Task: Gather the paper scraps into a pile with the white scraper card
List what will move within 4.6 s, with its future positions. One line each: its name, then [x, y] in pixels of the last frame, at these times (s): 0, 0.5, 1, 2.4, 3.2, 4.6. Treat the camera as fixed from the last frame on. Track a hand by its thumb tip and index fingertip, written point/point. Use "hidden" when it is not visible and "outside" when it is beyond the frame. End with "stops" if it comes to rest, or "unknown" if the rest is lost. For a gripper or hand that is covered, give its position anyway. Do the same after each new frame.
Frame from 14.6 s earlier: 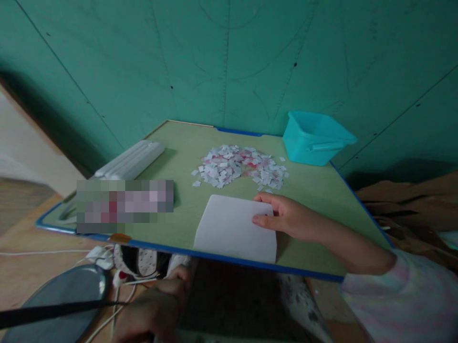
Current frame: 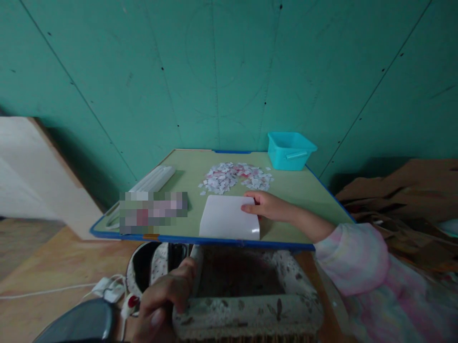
white scraper card: [230, 217] [252, 171] [237, 219] [267, 164] [262, 169] [254, 181]
pile of paper scraps: [235, 177] [235, 177] [235, 177] [235, 177] [232, 179] [223, 180]
left hand: [158, 316]/[179, 317] [161, 316]/[182, 315] [166, 306]/[187, 308] [184, 308]/[194, 298] [172, 315]/[184, 328] [167, 319]/[182, 318]
right hand: [236, 212]/[243, 209] [260, 167]/[266, 168] [242, 212]/[250, 210] [274, 151]/[278, 159] [269, 154]/[274, 162] [255, 168]/[260, 172]

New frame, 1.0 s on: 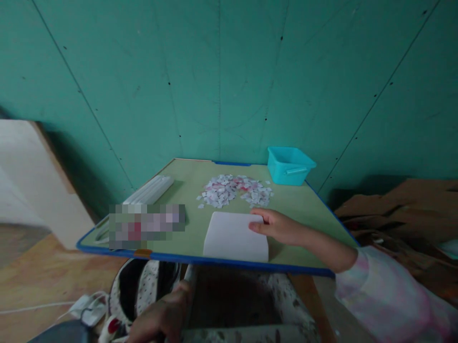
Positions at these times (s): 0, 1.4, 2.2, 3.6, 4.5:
white scraper card: [236, 236] [267, 178] [262, 182] [254, 196] [247, 180]
pile of paper scraps: [235, 190] [235, 190] [231, 192] [223, 193] [228, 198]
floral-patterned dustpan bin: [240, 307] [243, 322] [242, 321] [245, 313] [238, 315]
left hand: outside outside/[185, 332] outside outside outside
right hand: [242, 230]/[250, 226] [274, 166]/[278, 174] [269, 169]/[274, 177] [255, 183]/[260, 187] [257, 168]/[258, 171]

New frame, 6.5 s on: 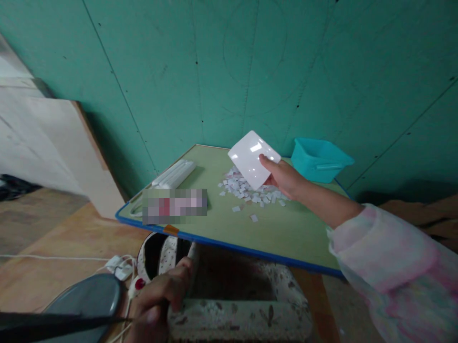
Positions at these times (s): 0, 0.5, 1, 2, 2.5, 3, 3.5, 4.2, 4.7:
white scraper card: [253, 158] [285, 188] [280, 198] [279, 195] [251, 191] [257, 189] [274, 192] [267, 205] [261, 219]
pile of paper scraps: [250, 191] [245, 183] [249, 181] [247, 182] [257, 171] [235, 180] [244, 183] [262, 183] [262, 183]
floral-patterned dustpan bin: [238, 293] [269, 300] [269, 301] [266, 301] [264, 301] [264, 304] stops
left hand: [151, 318]/[175, 318] [198, 302]/[210, 314] [199, 302]/[207, 317] [192, 304]/[201, 320] [193, 304]/[202, 314] [199, 301]/[206, 314] [195, 305]/[202, 315] stops
right hand: [253, 154]/[249, 164] [290, 180]/[291, 176] [282, 191]/[282, 187] [286, 187]/[285, 184] [255, 184]/[254, 182] [264, 184]/[264, 181] [279, 185]/[278, 182] [274, 206]/[274, 196] [269, 224]/[272, 213]

